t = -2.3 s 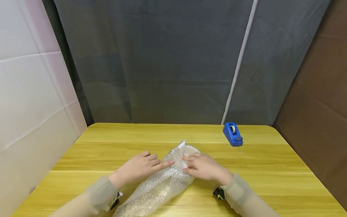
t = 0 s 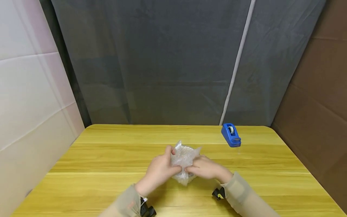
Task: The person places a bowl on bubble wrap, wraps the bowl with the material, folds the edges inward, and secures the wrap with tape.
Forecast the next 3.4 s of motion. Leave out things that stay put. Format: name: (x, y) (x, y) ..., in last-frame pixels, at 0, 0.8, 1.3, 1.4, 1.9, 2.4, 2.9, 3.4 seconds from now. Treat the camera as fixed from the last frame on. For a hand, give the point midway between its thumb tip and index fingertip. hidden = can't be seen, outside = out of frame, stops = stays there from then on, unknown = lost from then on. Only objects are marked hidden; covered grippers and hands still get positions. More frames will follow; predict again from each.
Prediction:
left hand: (170, 161) (176, 175) (176, 175) (175, 177) (176, 176) (178, 176) (177, 178) (177, 179)
right hand: (178, 169) (177, 166) (178, 166) (179, 165) (175, 173) (177, 175) (191, 151) (236, 134)

